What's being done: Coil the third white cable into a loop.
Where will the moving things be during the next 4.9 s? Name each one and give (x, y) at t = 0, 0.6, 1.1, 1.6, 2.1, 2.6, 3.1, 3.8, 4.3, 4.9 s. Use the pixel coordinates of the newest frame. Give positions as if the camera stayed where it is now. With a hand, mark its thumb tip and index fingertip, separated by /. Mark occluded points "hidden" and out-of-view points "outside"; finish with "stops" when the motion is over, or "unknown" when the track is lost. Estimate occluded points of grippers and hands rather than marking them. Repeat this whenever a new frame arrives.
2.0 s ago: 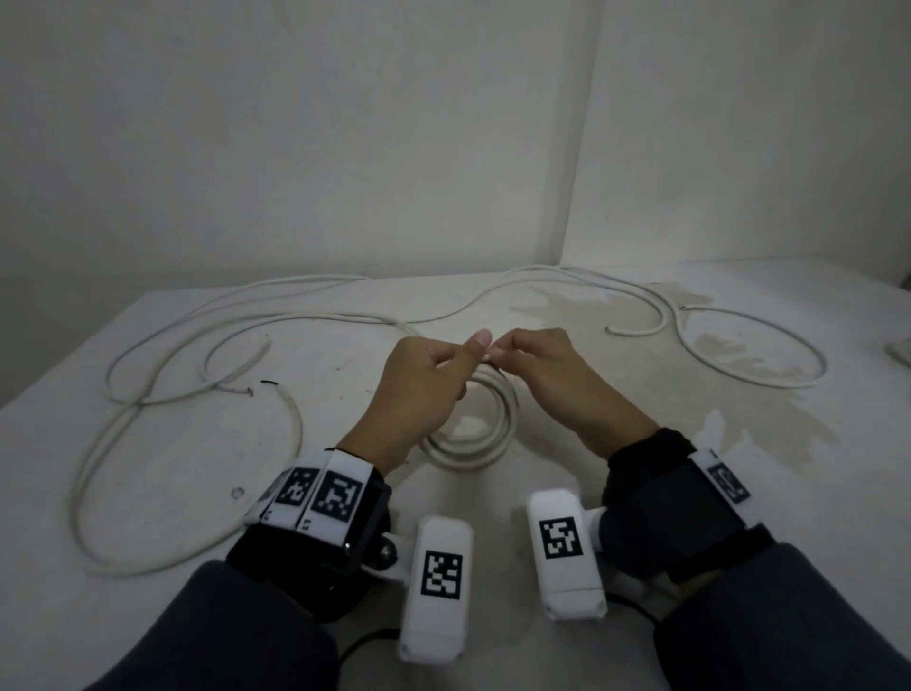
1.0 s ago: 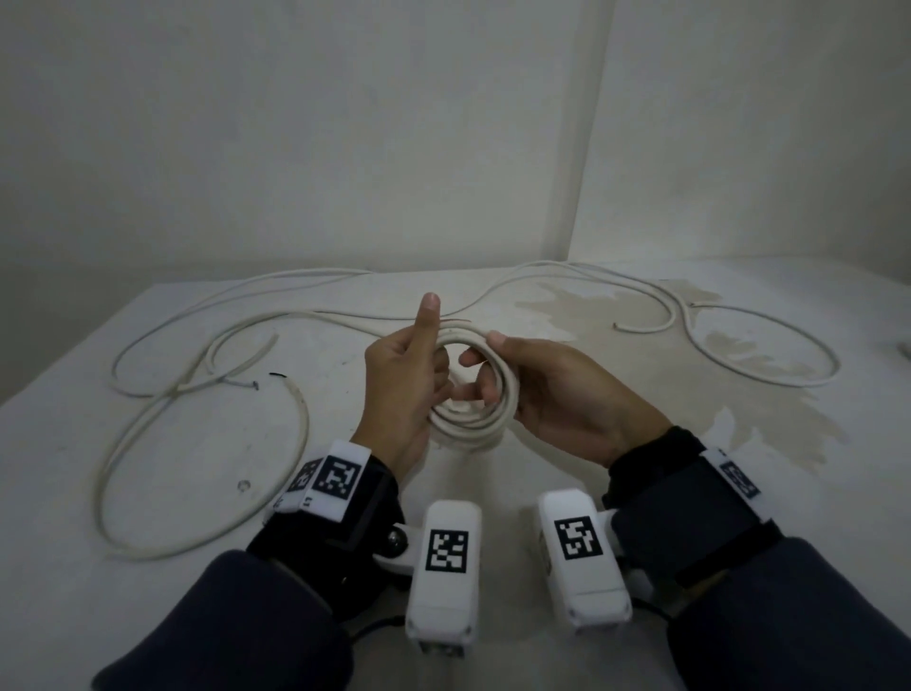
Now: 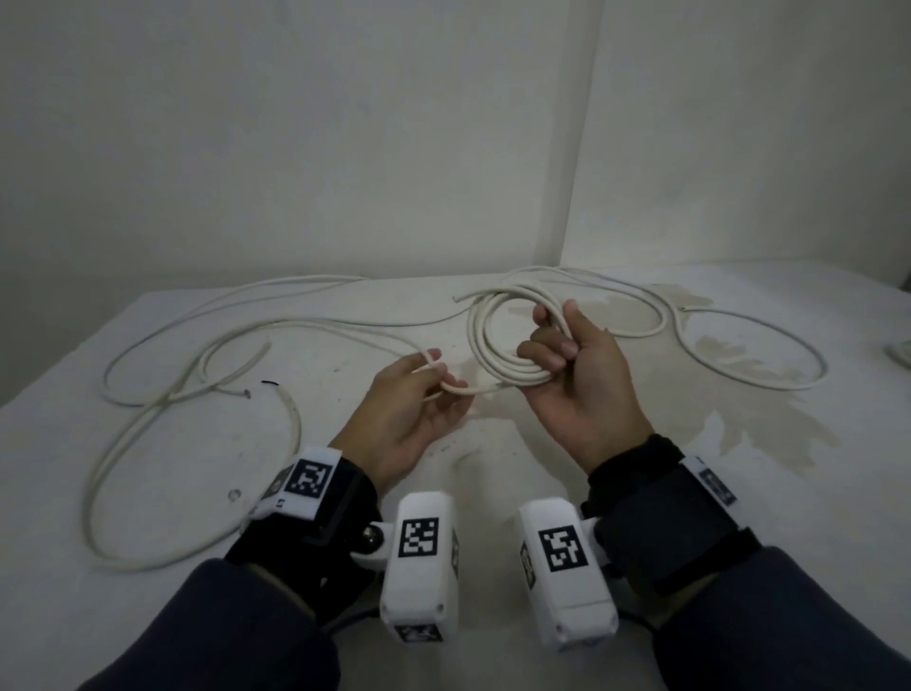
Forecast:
white cable: (515, 338) (495, 374) (479, 357) (475, 368) (486, 357) (508, 349) (484, 373) (466, 380) (471, 380) (463, 390)
left hand: (446, 365)/(454, 354) (430, 329)/(448, 320) (430, 320)/(458, 304) (433, 333)/(471, 332) (414, 322)/(447, 323) (450, 354)/(468, 365) (428, 330)/(452, 321) (435, 333)/(436, 336) (446, 322)/(463, 330) (438, 341)/(439, 334)
right hand: (563, 298)/(542, 313) (528, 327)/(519, 345) (525, 312)/(504, 333) (516, 318)/(499, 343) (528, 312)/(512, 336) (558, 316)/(538, 331) (516, 323)/(505, 350) (494, 334)/(476, 306) (499, 336)/(474, 331) (460, 364)/(455, 324)

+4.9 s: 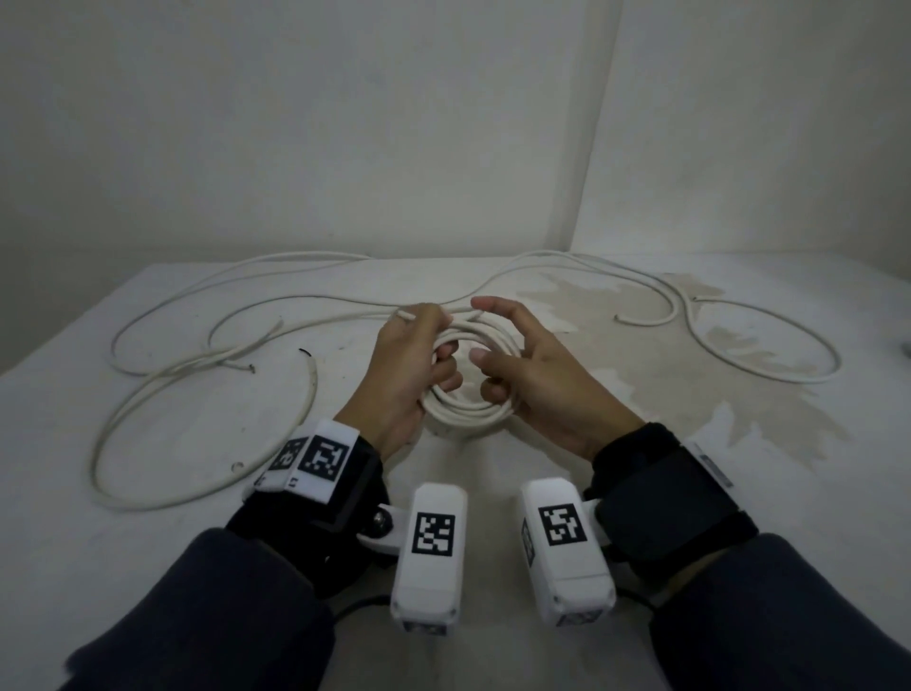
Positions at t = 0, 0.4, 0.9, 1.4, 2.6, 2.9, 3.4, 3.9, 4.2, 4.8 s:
white cable: (471, 372) (487, 370) (489, 374) (488, 374) (543, 323) (547, 320) (510, 366) (514, 393) (518, 392) (485, 402)
left hand: (448, 321)/(448, 314) (463, 319)/(455, 336) (465, 332)/(488, 335) (465, 314)/(489, 309) (466, 333)/(484, 373) (443, 345)/(448, 339) (441, 296)/(453, 288) (472, 327)/(503, 340) (477, 323)/(511, 359) (503, 343)/(490, 361)
right hand: (469, 345)/(465, 304) (500, 337)/(499, 322) (501, 329)/(495, 315) (502, 321)/(515, 354) (587, 271)/(567, 300) (601, 274)/(574, 301) (531, 301)/(527, 338) (510, 318)/(522, 359) (515, 313)/(527, 355) (479, 374)/(475, 345)

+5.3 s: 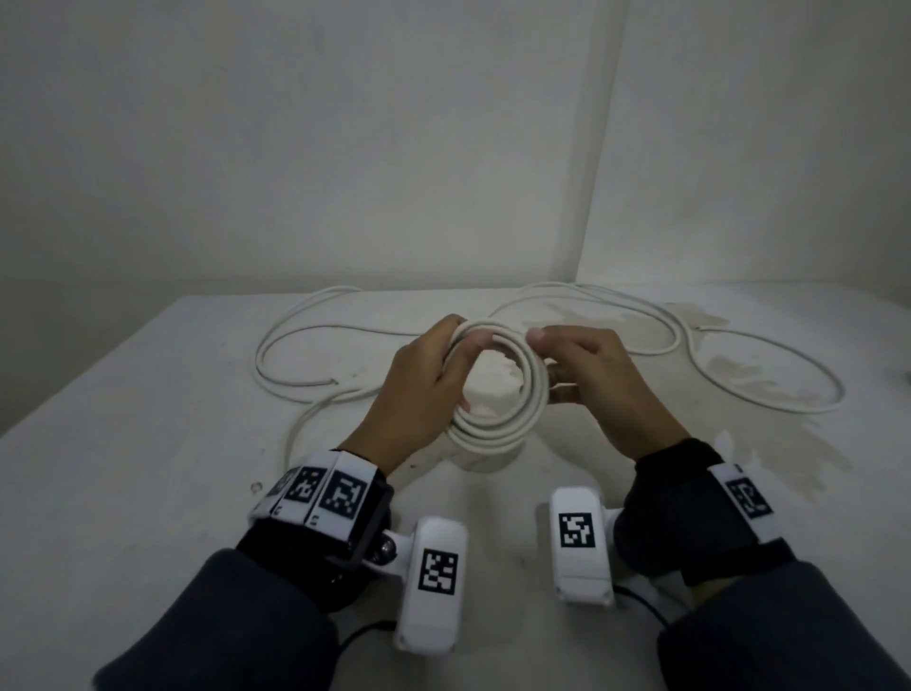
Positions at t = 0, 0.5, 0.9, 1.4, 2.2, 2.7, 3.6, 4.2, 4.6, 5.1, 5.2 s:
white cable: (494, 386) (479, 401) (487, 384) (508, 392) (553, 353) (536, 365) (531, 376) (504, 369) (491, 402) (470, 358) (465, 352)
left hand: (482, 326)/(478, 357) (472, 340)/(469, 362) (451, 321)/(468, 344) (470, 335)/(496, 359) (485, 385)/(495, 394) (462, 324)/(472, 291) (504, 320)/(531, 296) (492, 311)/(513, 291) (515, 343)/(527, 348) (455, 294)/(465, 310) (443, 288)/(451, 303)
right hand: (518, 332)/(517, 366) (552, 324)/(543, 321) (519, 354)/(500, 352) (512, 317)/(495, 363) (598, 309)/(581, 332) (583, 315)/(565, 343) (553, 306)/(544, 347) (523, 311)/(510, 307) (527, 344)/(540, 339) (545, 322)/(529, 314) (526, 336)/(506, 332)

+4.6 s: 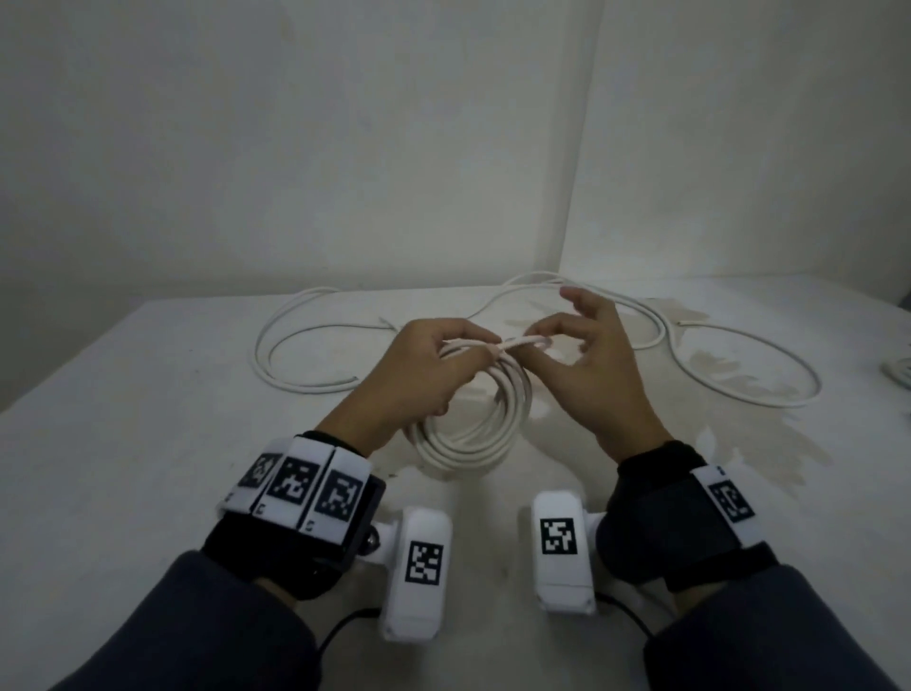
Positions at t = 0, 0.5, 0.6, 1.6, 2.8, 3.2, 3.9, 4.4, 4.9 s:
white cable: (470, 406) (447, 362) (442, 355) (456, 355) (532, 331) (542, 319) (515, 333) (515, 329) (477, 335)
left hand: (493, 345)/(506, 350) (430, 295)/(441, 312) (418, 289)/(426, 304) (409, 291)/(421, 318) (470, 331)/(483, 319) (487, 336)/(489, 317) (466, 349)/(474, 351) (463, 339)/(464, 314) (430, 310)/(439, 311)
right hand: (506, 346)/(519, 340) (524, 322)/(508, 314) (505, 337)/(484, 334) (500, 332)/(521, 347) (578, 299)/(592, 307) (587, 304)/(598, 302) (555, 323)/(573, 326) (555, 323)/(573, 326) (505, 344)/(527, 359)

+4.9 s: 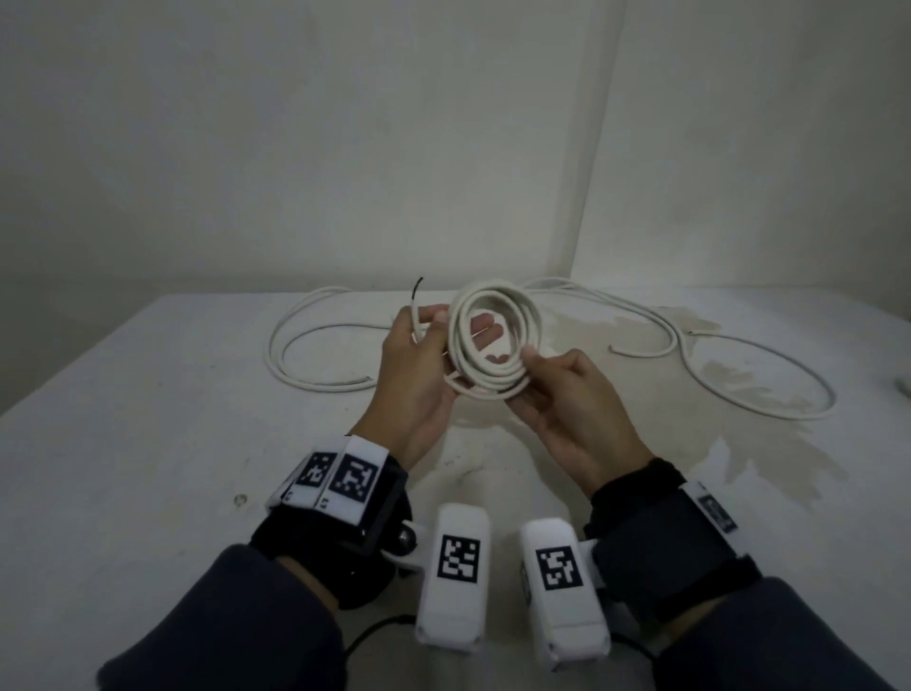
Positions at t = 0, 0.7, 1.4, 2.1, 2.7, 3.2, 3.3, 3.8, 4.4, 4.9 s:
white cable: (494, 339) (494, 389) (510, 420) (579, 364) (528, 386) (510, 398) (511, 399) (510, 399) (512, 398) (494, 412)
left hand: (449, 312)/(458, 314) (454, 348)/(478, 347) (480, 340)/(494, 354) (475, 344)/(500, 344) (490, 325)/(516, 315) (499, 327)/(525, 316) (495, 329)/(517, 315) (500, 327)/(514, 350) (505, 325)/(520, 357) (465, 339)/(480, 372)
right hand: (522, 348)/(543, 364) (527, 331)/(520, 342) (514, 329)/(495, 383) (643, 315)/(608, 341) (549, 321)/(558, 354) (518, 323)/(534, 332) (517, 323)/(538, 331) (526, 309)/(513, 331) (551, 321)/(528, 335) (511, 354)/(500, 359)

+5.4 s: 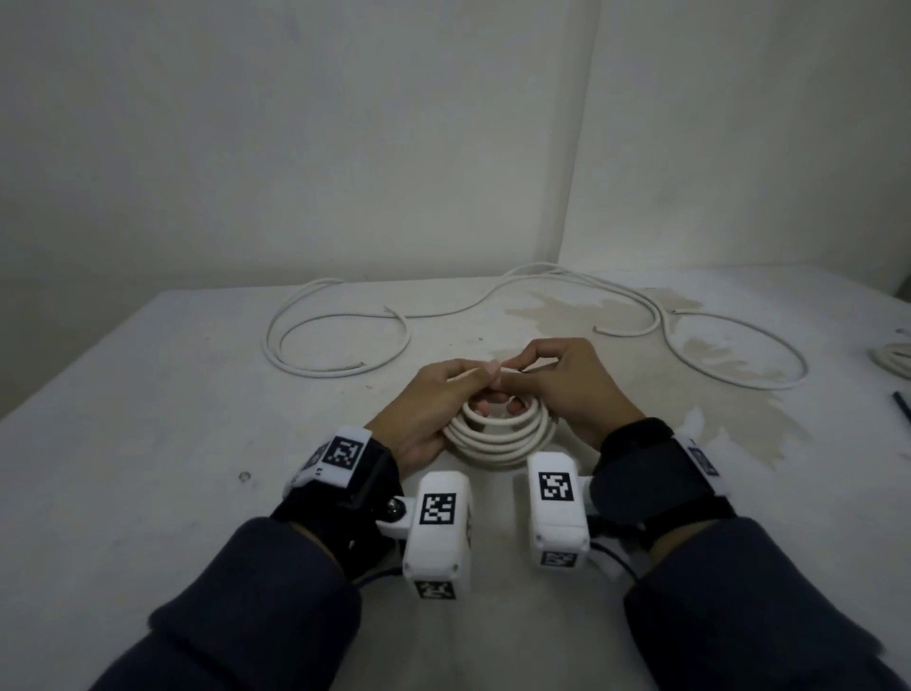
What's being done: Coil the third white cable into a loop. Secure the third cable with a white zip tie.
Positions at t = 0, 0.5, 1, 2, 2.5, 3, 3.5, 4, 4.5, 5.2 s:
white cable: (498, 422) (525, 430) (655, 422) (655, 425) (655, 424) (482, 426) (469, 427) (472, 427) (471, 427) (478, 432)
white zip tie: hidden hidden hidden outside outside (513, 365) (486, 347) (483, 364) (482, 364) (473, 380)
left hand: (491, 360)/(499, 381) (514, 371)/(522, 398) (646, 369)/(645, 399) (646, 369)/(648, 396) (645, 364)/(649, 393) (480, 363)/(481, 396) (459, 353)/(465, 388) (448, 356)/(459, 392) (452, 364)/(460, 383) (451, 374)/(465, 388)
right hand: (488, 380)/(509, 381) (529, 389)/(527, 385) outside outside outside (516, 362)/(524, 356) (481, 390)/(482, 379) (479, 396)/(482, 386) (483, 397)/(490, 383) (473, 399)/(476, 385)

